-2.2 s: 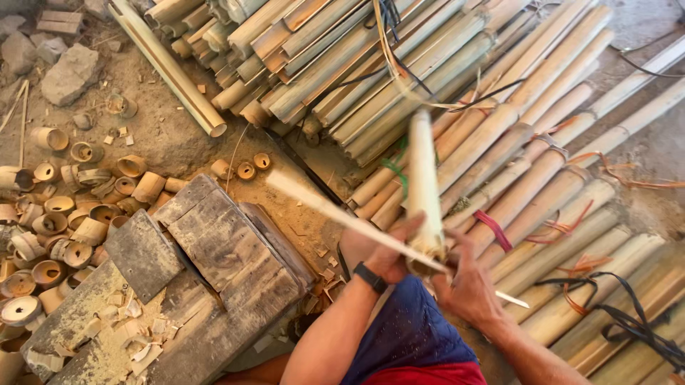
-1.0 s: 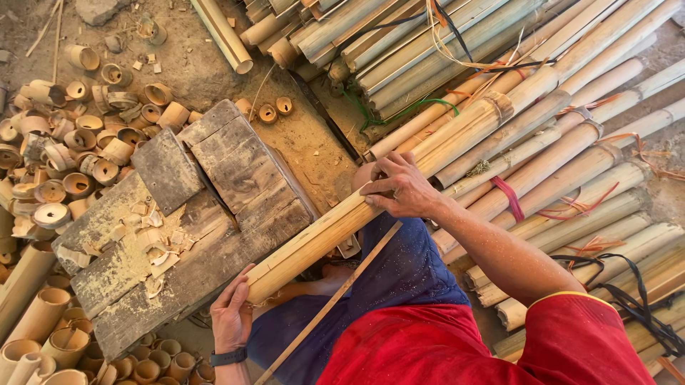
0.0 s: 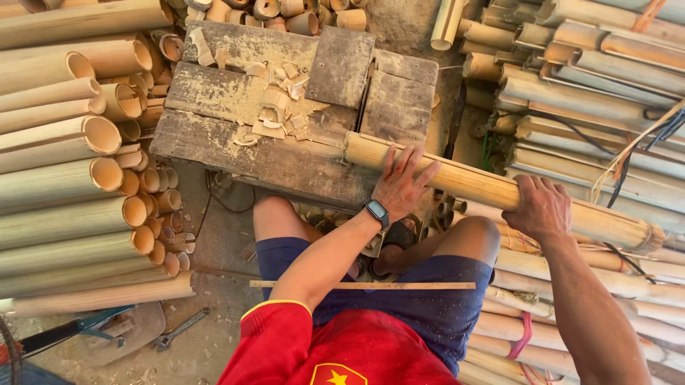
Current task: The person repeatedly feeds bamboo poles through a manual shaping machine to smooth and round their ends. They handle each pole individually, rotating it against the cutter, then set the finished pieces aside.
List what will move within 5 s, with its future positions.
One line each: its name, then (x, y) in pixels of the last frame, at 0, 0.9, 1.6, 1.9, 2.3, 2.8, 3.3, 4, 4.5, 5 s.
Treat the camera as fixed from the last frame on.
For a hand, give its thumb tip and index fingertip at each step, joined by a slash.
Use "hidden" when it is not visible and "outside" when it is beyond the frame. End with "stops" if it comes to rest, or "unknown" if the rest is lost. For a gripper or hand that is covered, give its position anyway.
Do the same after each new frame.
yellowish bamboo pole: (503, 192) (508, 163) (514, 160) (511, 161) (509, 162) (514, 163) (520, 165) (466, 252) (476, 261) (487, 259)
thin flat bamboo stick: hidden hidden hidden hidden hidden hidden hidden (490, 211) (471, 251) hidden
left hand: (426, 186)/(439, 161) (422, 155)/(429, 132) (433, 167)/(432, 134) (437, 170)/(434, 133) (440, 172)/(439, 140) (437, 169)/(429, 132) (444, 178)/(431, 141) (366, 216)/(337, 186) (356, 213)/(341, 208) (366, 218)/(352, 212)
right hand: (507, 213)/(518, 181) (505, 191)/(531, 156) (503, 187)/(532, 153) (505, 191)/(532, 156) (503, 189)/(529, 154) (506, 184)/(533, 154) (511, 168)/(536, 162) (521, 234)/(526, 236) (496, 266)/(500, 250) (497, 250)/(476, 237)

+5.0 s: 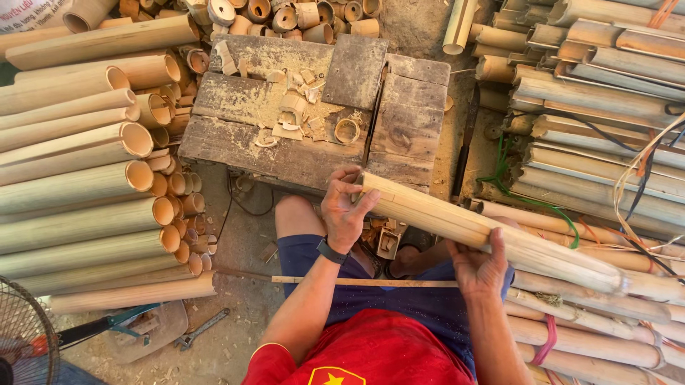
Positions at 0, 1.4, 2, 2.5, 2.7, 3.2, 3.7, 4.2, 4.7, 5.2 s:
yellowish bamboo pole: (492, 237) (480, 212) (496, 167) (496, 155) (497, 154) (501, 150) (504, 149) (501, 148) (496, 157) (479, 218)
left hand: (375, 195)/(361, 190) (415, 153)/(406, 152) (440, 186)/(446, 165) (440, 169)/(442, 137) (441, 169)/(442, 135) (450, 161)/(432, 127) (448, 170)/(444, 127) (448, 164)/(440, 128) (439, 171)/(435, 132) (344, 209)/(345, 185)
right hand: (503, 232)/(483, 223) (498, 249)/(518, 209) (514, 200)/(531, 163) (515, 188)/(526, 149) (516, 188)/(527, 149) (530, 185)/(551, 145) (532, 188)/(553, 156) (523, 188)/(550, 154) (525, 165)/(550, 168) (525, 198)/(534, 204)

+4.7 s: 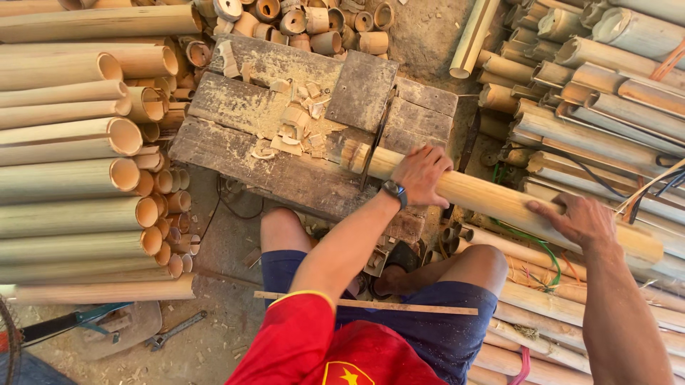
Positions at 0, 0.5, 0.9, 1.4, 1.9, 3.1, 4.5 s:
yellowish bamboo pole: (505, 203) (484, 268) (333, 105) (96, 50) (72, 35) hidden hidden
thin flat bamboo stick: hidden hidden (533, 158) (516, 208) (519, 240) (565, 247) (613, 272)
left hand: (445, 208)/(445, 168) (345, 239)/(349, 216) (281, 234)/(265, 218) (172, 75)/(157, 66) (325, 126)/(322, 123) (417, 278)/(418, 273) (500, 318)/(488, 297)
right hand: (530, 208)/(552, 212) (527, 243)/(534, 249) (589, 258)/(586, 260) (554, 286)/(555, 300) (550, 319)/(549, 329) (538, 244)/(536, 258) (573, 355)/(577, 355)

